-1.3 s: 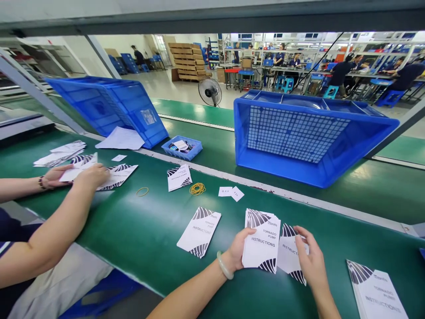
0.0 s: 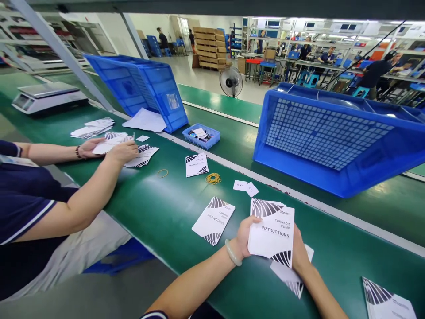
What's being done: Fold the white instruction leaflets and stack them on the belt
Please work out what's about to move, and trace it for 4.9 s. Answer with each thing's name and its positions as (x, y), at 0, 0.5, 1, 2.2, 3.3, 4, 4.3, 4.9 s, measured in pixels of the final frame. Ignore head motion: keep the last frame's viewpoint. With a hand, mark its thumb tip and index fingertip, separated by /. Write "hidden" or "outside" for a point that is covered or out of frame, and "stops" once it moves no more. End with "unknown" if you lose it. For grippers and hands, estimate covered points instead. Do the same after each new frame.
handful of white instruction leaflets: (272, 232) (280, 243) (283, 252) (286, 241) (285, 242) (287, 240) (285, 237) (285, 237)
left hand: (261, 220)/(281, 223) (270, 232)/(288, 239) (275, 239)/(290, 250) (272, 240)/(292, 251) (270, 240)/(291, 253) (272, 243)/(290, 256) (270, 242)/(289, 253) (271, 241)/(288, 251)
right hand: (275, 238)/(279, 218) (301, 231)/(296, 226) (293, 242)/(294, 237) (255, 193)/(252, 188) (252, 195)/(252, 196) (245, 194)/(247, 184) (241, 190)/(243, 187) (246, 191)/(244, 187)

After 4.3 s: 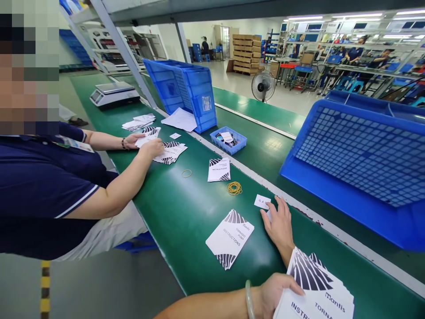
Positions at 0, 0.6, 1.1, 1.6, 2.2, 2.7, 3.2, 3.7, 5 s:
handful of white instruction leaflets: (316, 290) (316, 290) (310, 299) outside outside outside outside (283, 244) (310, 318)
left hand: (295, 289)/(319, 315) (296, 290)/(320, 312) (294, 282)/(325, 302) outside outside outside outside (285, 246)/(289, 236) (310, 307)/(326, 318)
right hand: (264, 211)/(266, 206) (269, 212)/(267, 206) (331, 233)/(315, 237) outside outside outside outside outside/(379, 306) (342, 316)/(337, 311)

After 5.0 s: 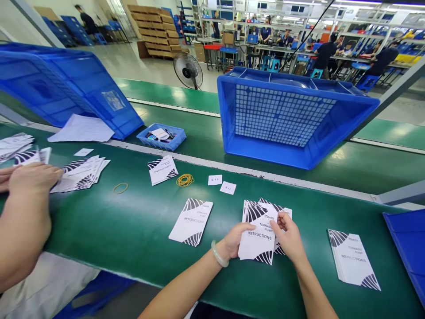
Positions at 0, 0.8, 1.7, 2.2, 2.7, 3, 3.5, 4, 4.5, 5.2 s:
handful of white instruction leaflets: (258, 233) (245, 216) (254, 225) (261, 230) (262, 230) (255, 230) (253, 230) (252, 233) (251, 234) (246, 214)
left hand: (255, 227)/(267, 227) (239, 207)/(257, 204) (254, 222)/(265, 221) (259, 227)/(265, 221) (261, 228)/(266, 222) (260, 228)/(265, 221) (261, 229)/(265, 221) (257, 230)/(267, 232) (255, 228)/(268, 233) (239, 211)/(252, 208)
right hand: (273, 220)/(273, 220) (289, 213)/(290, 205) (282, 218)/(279, 217) (281, 218)/(283, 230) (282, 218)/(283, 228) (285, 216)/(284, 220) (288, 216)/(286, 210) (288, 220)/(288, 217) (290, 223)/(291, 221) (298, 212)/(293, 207)

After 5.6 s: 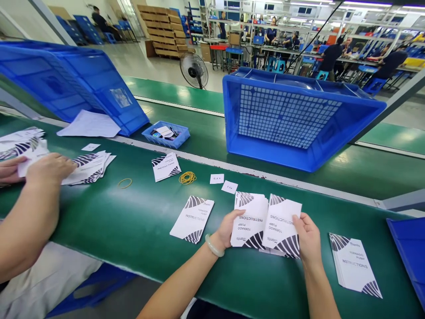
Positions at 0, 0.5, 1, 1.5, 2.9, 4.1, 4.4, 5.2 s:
handful of white instruction leaflets: (249, 221) (253, 224) (259, 229) (261, 230) (245, 204) (263, 228) (257, 225) (264, 228)
left hand: (245, 212)/(258, 212) (250, 216)/(259, 218) (255, 222)/(262, 225) (255, 223)/(261, 225) (238, 202)/(241, 194) (259, 220)/(265, 217) (255, 215)/(262, 213) (258, 219)/(265, 221)
right hand: (293, 217)/(290, 215) (286, 217)/(284, 213) (278, 220)/(278, 222) (282, 219)/(279, 222) (298, 215)/(295, 214) (276, 220)/(279, 225) (285, 218)/(284, 219) (279, 220)/(278, 224)

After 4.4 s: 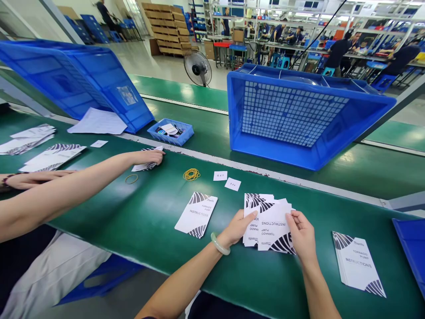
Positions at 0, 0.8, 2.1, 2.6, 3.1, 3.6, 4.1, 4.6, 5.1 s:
handful of white instruction leaflets: (260, 222) (267, 224) (267, 224) (250, 206) (259, 215) (268, 223) (259, 214) (266, 222) (249, 202)
left hand: (259, 212)/(265, 210) (261, 216)/(268, 218) (259, 211)/(265, 214) (245, 198)/(251, 198) (254, 208)/(260, 207) (259, 212)/(266, 215) (256, 209)/(260, 207) (259, 211)/(265, 218) (241, 196)/(246, 193)
right hand: (288, 216)/(287, 216) (282, 217)/(281, 221) (283, 216)/(281, 220) (302, 214)/(300, 221) (289, 214)/(287, 211) (290, 216)/(285, 216) (287, 214)/(286, 211) (283, 217)/(280, 222) (301, 214)/(298, 222)

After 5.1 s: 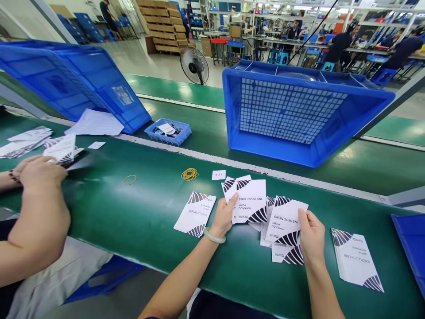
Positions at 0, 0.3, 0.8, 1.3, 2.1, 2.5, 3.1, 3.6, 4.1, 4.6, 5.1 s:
handful of white instruction leaflets: (247, 201) (254, 207) (248, 202) (261, 221) (263, 219) (264, 220) (258, 206) (276, 208) (270, 227) (264, 213) (264, 213)
neat stack of white instruction leaflets: (195, 214) (195, 214) (195, 214) (195, 214) (195, 214) (195, 214) (195, 214) (195, 214) (197, 210) (208, 238) (193, 291)
left hand: (239, 195)/(244, 192) (244, 199)/(250, 197) (244, 198)/(250, 197) (257, 212)/(261, 217) (258, 212)/(259, 221) (253, 208)/(261, 219) (248, 203)/(250, 209) (260, 218)/(264, 218) (205, 217)/(193, 201) (208, 268)/(195, 237) (174, 296)/(197, 289)
right hand: (299, 212)/(296, 219) (290, 211)/(287, 207) (296, 212)/(291, 212) (276, 218)/(270, 213) (272, 220)/(271, 210) (277, 217)/(271, 213) (268, 222)/(264, 220) (296, 207)/(295, 207) (269, 207)/(270, 192) (222, 228)/(217, 211) (202, 281)/(184, 264)

